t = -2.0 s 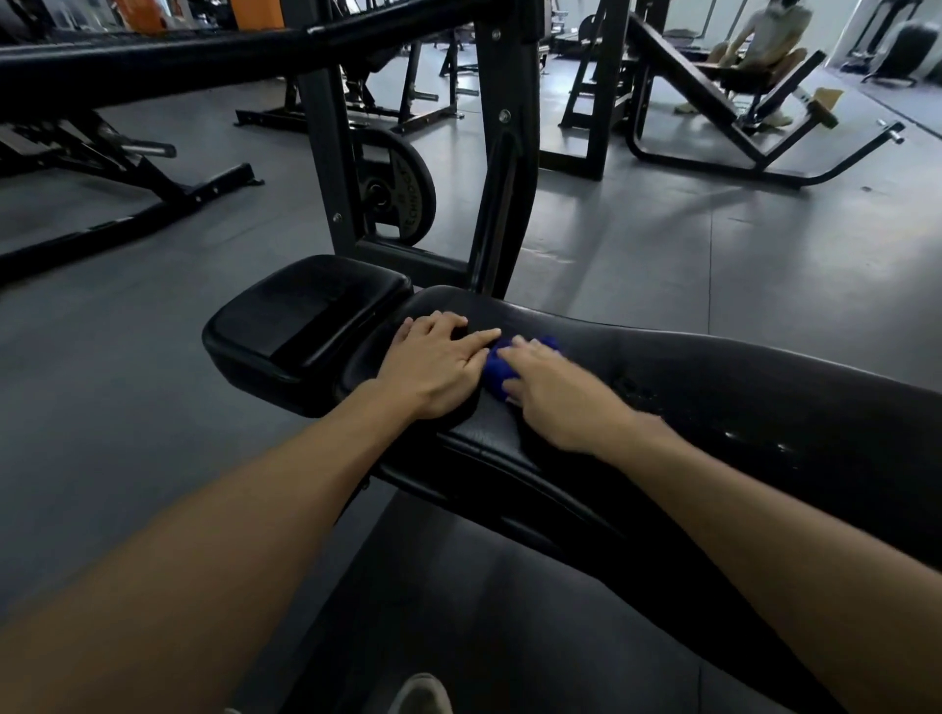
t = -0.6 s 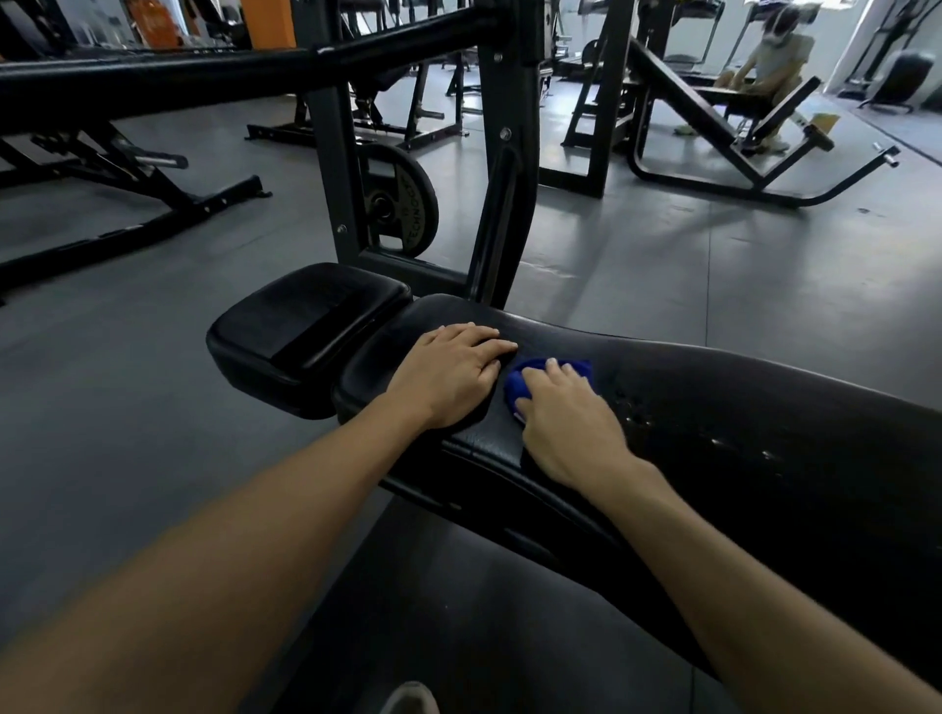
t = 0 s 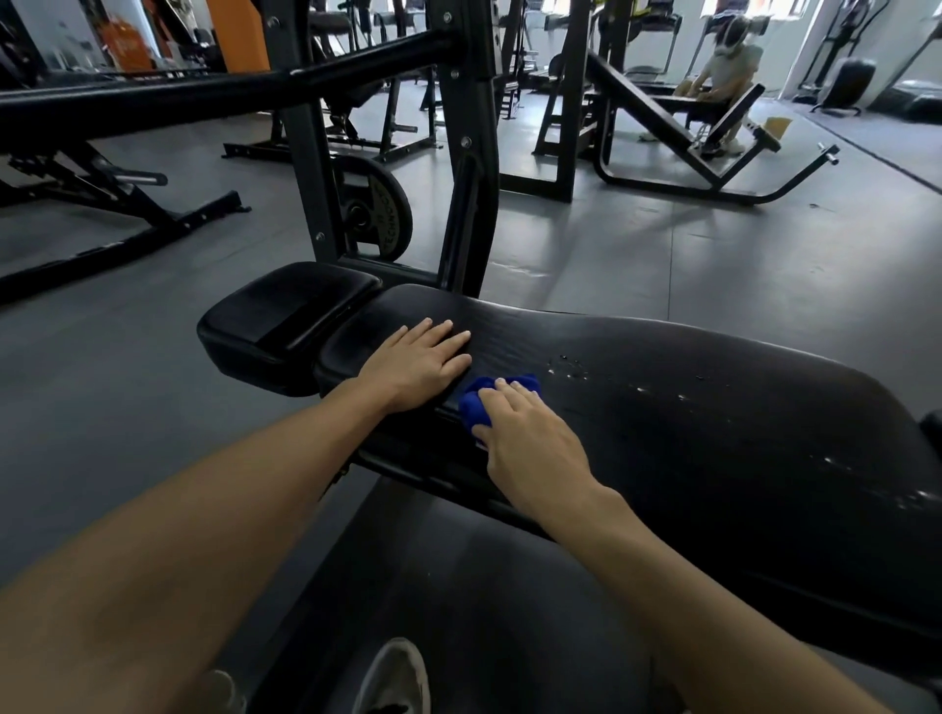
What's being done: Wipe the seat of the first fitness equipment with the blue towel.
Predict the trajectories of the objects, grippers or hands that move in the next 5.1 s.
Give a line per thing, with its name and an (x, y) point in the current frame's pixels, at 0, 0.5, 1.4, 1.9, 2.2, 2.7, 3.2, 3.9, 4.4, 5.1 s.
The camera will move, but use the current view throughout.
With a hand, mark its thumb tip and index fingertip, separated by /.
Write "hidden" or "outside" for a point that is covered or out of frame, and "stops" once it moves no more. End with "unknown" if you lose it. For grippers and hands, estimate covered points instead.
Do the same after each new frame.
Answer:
blue towel: (492, 400) (539, 420) (560, 409) (552, 409) (618, 414) (631, 416) (642, 433) (606, 399) (580, 378) (543, 415)
left hand: (462, 357)/(464, 329) (493, 393)/(497, 362) (560, 418)/(557, 390) (551, 415)/(550, 381) (619, 423)/(620, 385) (627, 430)/(633, 396) (638, 447)/(640, 408) (521, 374)/(509, 339) (522, 372)/(509, 339) (512, 368)/(510, 337)
right hand: (474, 426)/(475, 389) (522, 444)/(540, 399) (625, 528)/(640, 411) (623, 521)/(639, 412) (624, 505)/(634, 415) (622, 508)/(648, 429) (622, 515)/(659, 431) (591, 412)/(608, 382) (564, 389)/(577, 367) (511, 441)/(520, 390)

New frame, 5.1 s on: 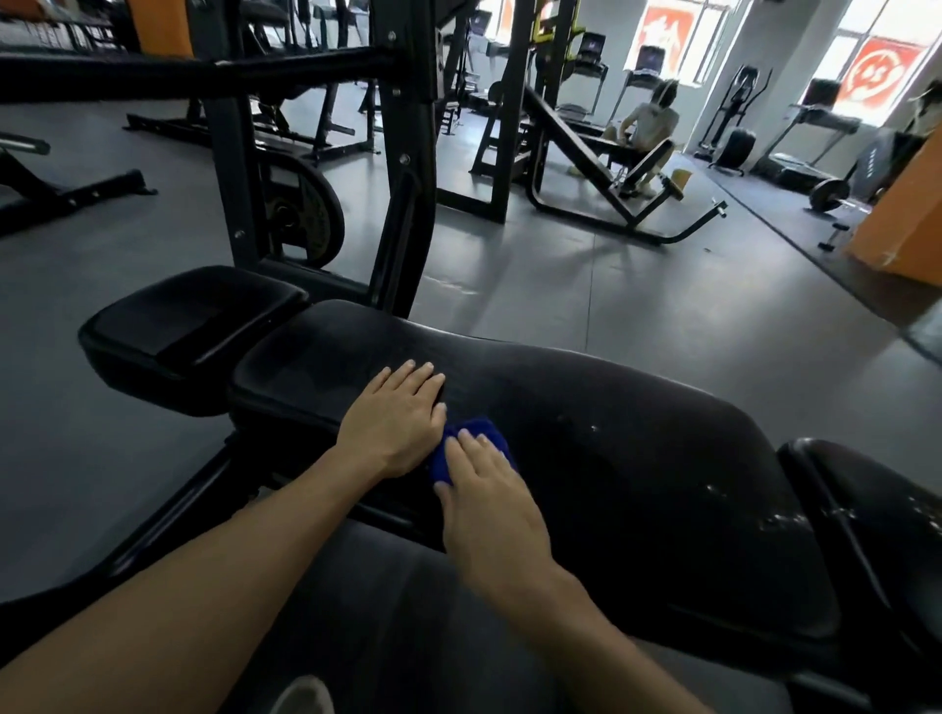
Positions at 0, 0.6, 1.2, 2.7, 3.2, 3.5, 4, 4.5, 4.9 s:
blue towel: (469, 449) (483, 347) (503, 344) (515, 380) (497, 393) (495, 346) (507, 354) (534, 367) (541, 388)
left hand: (441, 398)/(441, 364) (456, 338)/(461, 332) (477, 350)/(478, 335) (467, 361)/(476, 340) (466, 358)/(473, 337) (463, 359)/(469, 334) (476, 368)/(484, 340) (495, 367)/(492, 356) (512, 374)/(502, 350)
right hand: (437, 475)/(449, 422) (467, 360)/(472, 341) (486, 352)/(490, 334) (497, 392)/(503, 361) (476, 409)/(481, 374) (486, 353)/(486, 337) (499, 367)/(499, 344) (528, 379)/(528, 353) (532, 403)/(531, 371)

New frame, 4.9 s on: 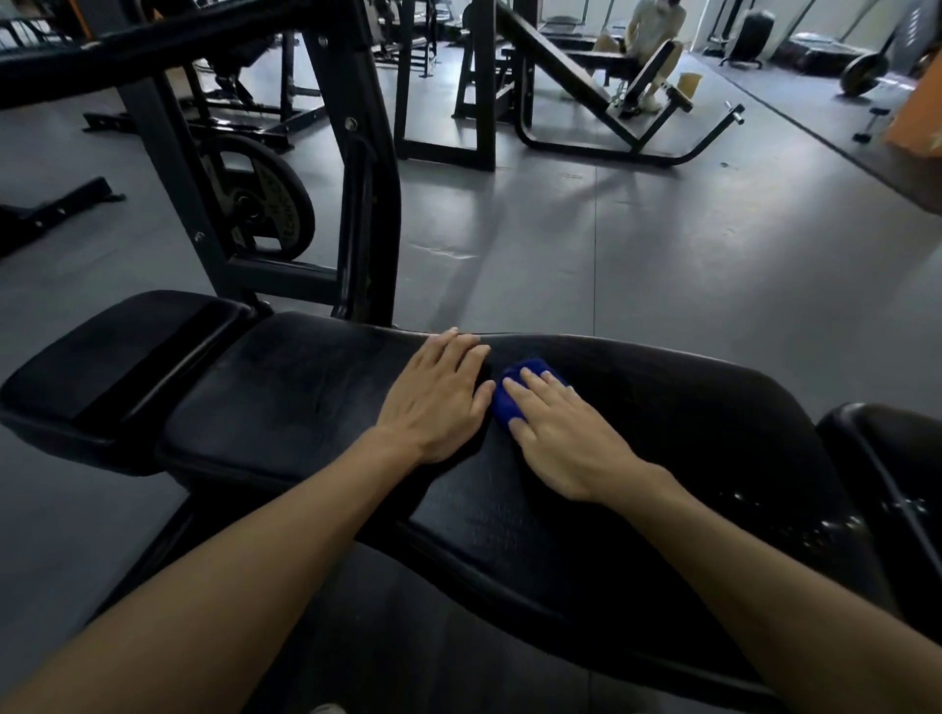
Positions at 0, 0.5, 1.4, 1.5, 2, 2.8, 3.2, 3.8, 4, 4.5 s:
blue towel: (524, 390) (548, 379) (573, 372) (570, 396) (567, 508) (716, 579) (650, 528) (698, 475) (623, 435) (614, 460)
left hand: (487, 380)/(477, 347) (507, 374)/(489, 373) (513, 375)/(505, 371) (506, 380)/(502, 373) (511, 432)/(515, 406) (576, 499)/(574, 470) (574, 492)/(568, 471) (580, 425)/(579, 388) (577, 425)/(577, 387) (569, 464)/(569, 416)
right hand: (514, 412)/(512, 369) (537, 397)/(541, 358) (556, 392)/(565, 356) (550, 414)/(558, 373) (532, 542)/(538, 479) (698, 611)/(707, 545) (636, 556)/(634, 497) (680, 501)/(700, 453) (596, 459)/(602, 414) (596, 486)/(594, 439)

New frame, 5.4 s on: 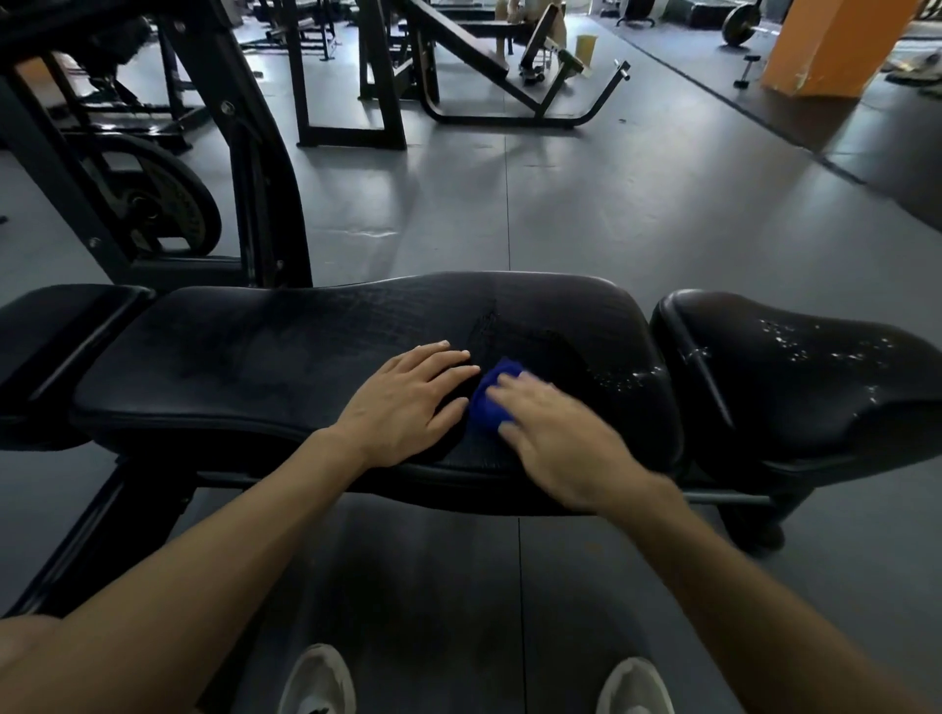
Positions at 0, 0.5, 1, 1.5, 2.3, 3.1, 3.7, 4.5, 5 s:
blue towel: (496, 396) (515, 430) (481, 354) (542, 317) (468, 299) (489, 272) (457, 335) (499, 287) (509, 304)
left hand: (464, 397)/(474, 363) (466, 398)/(474, 361) (414, 333)/(422, 314) (441, 300)/(440, 279) (434, 302)/(436, 281) (435, 301)/(425, 278) (427, 301)/(436, 285) (453, 315)/(452, 292) (459, 307)/(452, 296)
right hand: (502, 421)/(493, 378) (511, 463)/(496, 413) (458, 376)/(470, 334) (542, 335)/(527, 294) (469, 313)/(457, 281) (475, 284)/(475, 271) (458, 357)/(432, 331) (494, 301)/(483, 273) (507, 316)/(491, 285)

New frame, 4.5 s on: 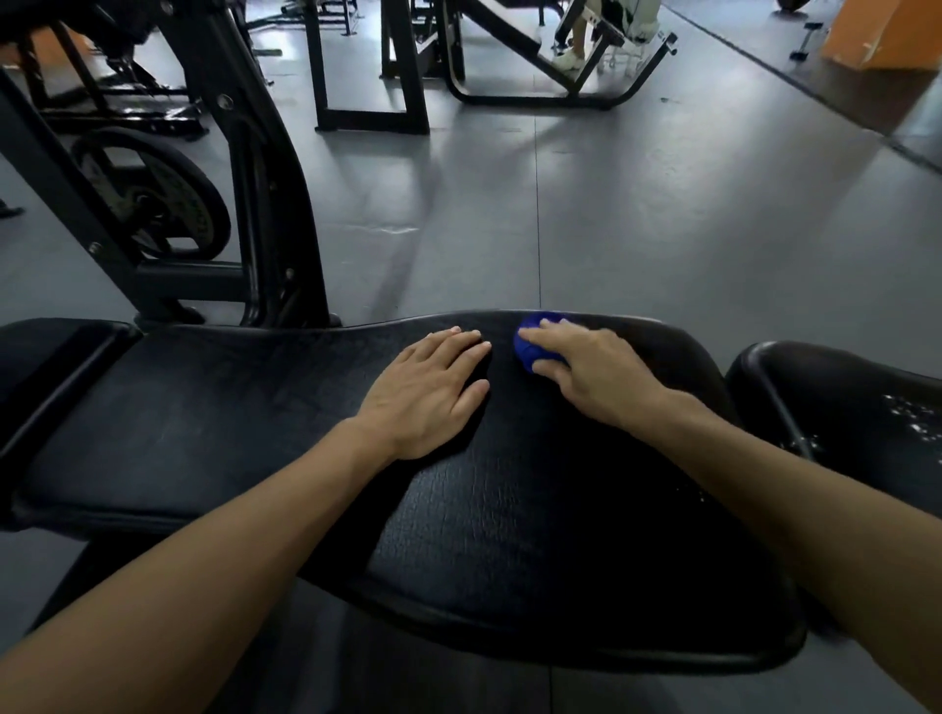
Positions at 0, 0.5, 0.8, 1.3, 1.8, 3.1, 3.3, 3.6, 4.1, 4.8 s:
blue towel: (542, 339) (556, 366) (582, 336) (669, 324) (679, 352) (587, 391) (574, 328) (582, 396) (623, 378) (662, 331)
left hand: (485, 381)/(483, 341) (493, 370)/(483, 345) (523, 366)/(487, 360) (569, 362)/(558, 323) (567, 366)/(558, 328) (547, 373)/(546, 343) (548, 371)/(541, 340) (551, 373)/(555, 336) (582, 382)/(576, 349) (608, 384)/(613, 351)
right hand: (536, 357)/(522, 319) (553, 382)/(533, 340) (582, 358)/(565, 320) (671, 338)/(665, 313) (674, 371)/(672, 340) (586, 411)/(569, 362) (571, 336)/(566, 301) (586, 414)/(573, 363) (622, 390)/(617, 346) (660, 340)/(653, 308)

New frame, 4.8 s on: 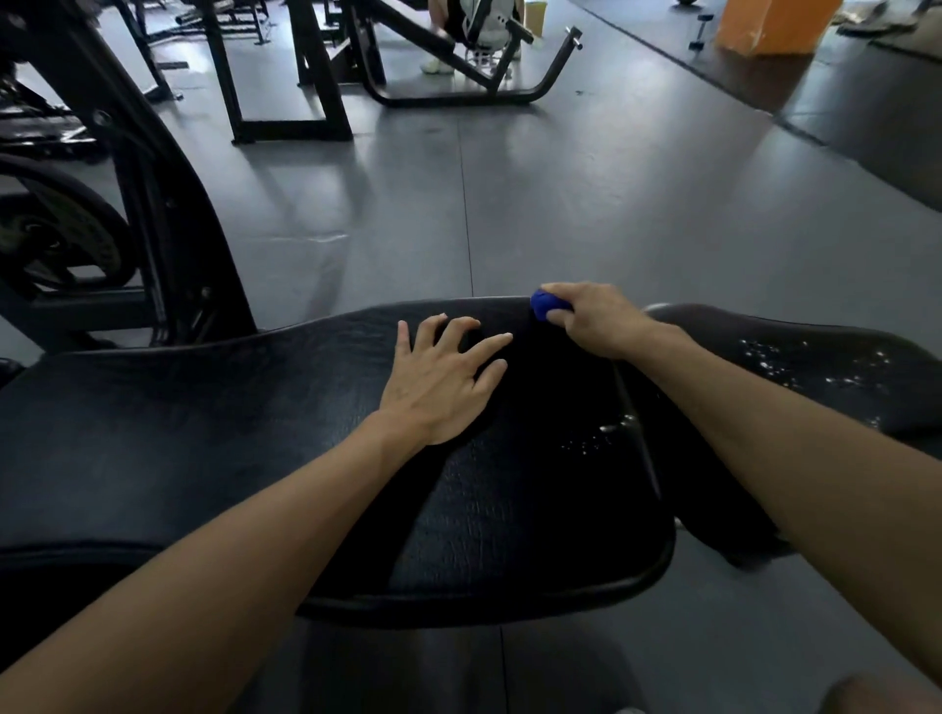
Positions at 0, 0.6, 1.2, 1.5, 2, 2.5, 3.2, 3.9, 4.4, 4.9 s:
blue towel: (552, 305) (553, 317) (504, 532) (612, 537) (610, 500) (609, 464) (575, 416) (493, 449) (461, 477) (493, 459)
left hand: (499, 358)/(505, 328) (498, 358)/(501, 335) (451, 473)/(456, 430) (465, 499)/(462, 455) (461, 487)/(458, 460) (471, 440)/(464, 396) (463, 439)/(463, 396) (428, 438)/(439, 397) (413, 440)/(422, 394) (437, 450)/(447, 401)
right hand: (550, 313)/(544, 285) (554, 329)/(545, 308) (500, 592)/(475, 528) (618, 591)/(619, 531) (602, 540)/(618, 497) (599, 489)/(615, 439) (546, 434)/(556, 379) (492, 471)/(474, 418) (439, 505)/(422, 452) (466, 487)/(461, 428)

